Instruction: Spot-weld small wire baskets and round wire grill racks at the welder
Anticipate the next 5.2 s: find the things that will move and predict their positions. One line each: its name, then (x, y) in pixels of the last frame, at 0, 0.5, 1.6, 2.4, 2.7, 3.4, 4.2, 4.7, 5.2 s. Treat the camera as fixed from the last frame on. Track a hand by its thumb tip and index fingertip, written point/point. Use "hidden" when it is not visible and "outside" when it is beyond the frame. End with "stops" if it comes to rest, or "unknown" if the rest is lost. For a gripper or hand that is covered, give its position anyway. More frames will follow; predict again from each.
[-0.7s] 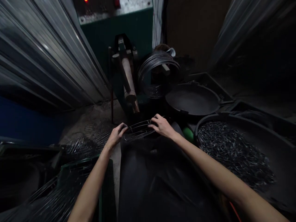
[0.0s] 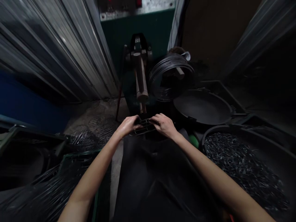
small oval wire basket: (144, 127) (140, 122) (142, 117) (143, 120) (145, 122) (145, 123) (142, 124) (143, 123) (141, 125)
left hand: (142, 126)/(139, 124) (142, 121)/(138, 118) (141, 118)/(137, 115) (141, 117)/(138, 115) (142, 117)/(138, 115) (142, 123)/(143, 118) (144, 120)/(142, 117) (144, 122)/(143, 118) (143, 120)/(141, 116)
right hand: (150, 122)/(149, 122) (148, 116)/(148, 116) (156, 109)/(155, 106) (160, 111)/(158, 109) (160, 112)/(158, 112) (154, 119)/(151, 120) (147, 117)/(150, 118) (147, 119)/(150, 118) (148, 116)/(149, 116)

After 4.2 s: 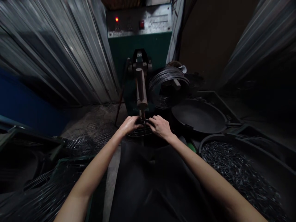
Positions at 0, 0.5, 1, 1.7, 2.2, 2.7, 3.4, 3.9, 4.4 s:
small oval wire basket: (141, 129) (143, 128) (140, 131) (140, 128) (149, 135) (158, 147) (146, 136) (142, 128) (142, 127)
left hand: (143, 126)/(141, 123) (143, 128)/(143, 124) (143, 125)/(141, 122) (142, 123)/(140, 120) (140, 135)/(138, 132) (155, 142)/(155, 142) (141, 129)/(140, 130) (138, 120)/(137, 121) (137, 118)/(137, 119)
right hand: (147, 123)/(149, 124) (147, 125)/(149, 125) (147, 122)/(149, 122) (147, 118)/(148, 118) (161, 131)/(161, 129) (162, 149)/(165, 147) (152, 132)/(152, 133) (148, 121)/(148, 122) (150, 118)/(149, 117)

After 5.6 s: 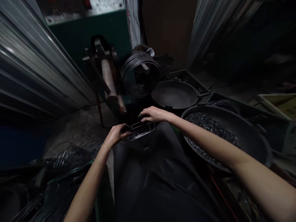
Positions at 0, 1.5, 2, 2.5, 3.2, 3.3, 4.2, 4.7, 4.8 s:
small oval wire basket: (138, 131) (132, 130) (125, 122) (125, 123) (127, 122) (126, 119) (127, 124) stops
left hand: (132, 132)/(130, 129) (124, 129)/(123, 127) (120, 119)/(118, 116) (120, 116)/(118, 114) (112, 124)/(110, 120) (114, 123)/(110, 114) (118, 119)/(118, 114) stops
right hand: (142, 121)/(138, 118) (135, 125)/(132, 122) (130, 113)/(128, 110) (130, 112)/(127, 110) (136, 111)/(133, 113) (133, 109)/(131, 112) (132, 110)/(132, 113) (132, 107)/(130, 110) (130, 108)/(129, 110)

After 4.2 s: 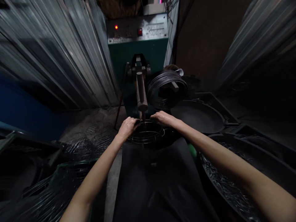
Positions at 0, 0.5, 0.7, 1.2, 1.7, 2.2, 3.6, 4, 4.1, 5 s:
small oval wire basket: (146, 132) (144, 129) (144, 130) (144, 131) (133, 135) (102, 144) hidden hidden hidden hidden
long red stick with wooden end: (119, 109) (119, 109) (119, 109) (119, 109) (119, 109) (119, 109) (119, 109) (119, 109) (119, 109) (99, 110)
left hand: (139, 125)/(139, 121) (139, 123)/(138, 119) (139, 123)/(139, 119) (140, 124)/(139, 119) (126, 131)/(128, 130) (109, 133)/(106, 132) (132, 151)/(134, 147) (123, 140)/(125, 138) (122, 135)/(124, 133) (116, 135)/(118, 133)
right hand: (154, 120)/(153, 123) (154, 118)/(151, 120) (153, 117)/(151, 120) (156, 119)/(153, 121) (157, 138)/(153, 134) (172, 154)/(170, 153) (160, 92)/(158, 90) unknown

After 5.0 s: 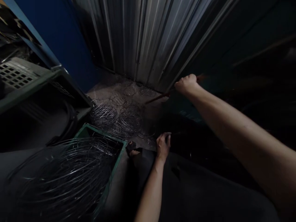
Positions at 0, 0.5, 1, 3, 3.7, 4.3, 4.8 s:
long red stick with wooden end: (173, 91) (169, 131) (174, 148) hidden hidden hidden (174, 148)
left hand: (169, 136)/(172, 134) (164, 135)/(166, 133) (170, 136)/(172, 134) (172, 134)/(172, 132) (172, 134)/(173, 132) (170, 133)/(170, 131) (163, 133)/(161, 130)
right hand: (177, 87)/(179, 92) (186, 147)/(184, 143) (196, 171)/(192, 165) unknown

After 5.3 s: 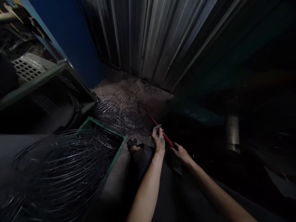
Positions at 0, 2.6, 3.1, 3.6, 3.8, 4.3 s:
long red stick with wooden end: (163, 134) (138, 117) (156, 126) (164, 119) (167, 112) (159, 112)
loose bunch of wire baskets: (125, 96) (132, 102) (136, 98) (151, 86) (162, 92) (155, 91)
left hand: (161, 128)/(161, 126) (150, 139)/(139, 126) (176, 153)/(169, 141) (177, 161)/(169, 146) (172, 152)/(163, 139) (167, 138)/(158, 127)
right hand: (171, 147)/(170, 142) (136, 112)/(137, 109) (153, 126)/(153, 120) (162, 120)/(163, 115) (164, 108)/(164, 109) (157, 117)/(161, 112)

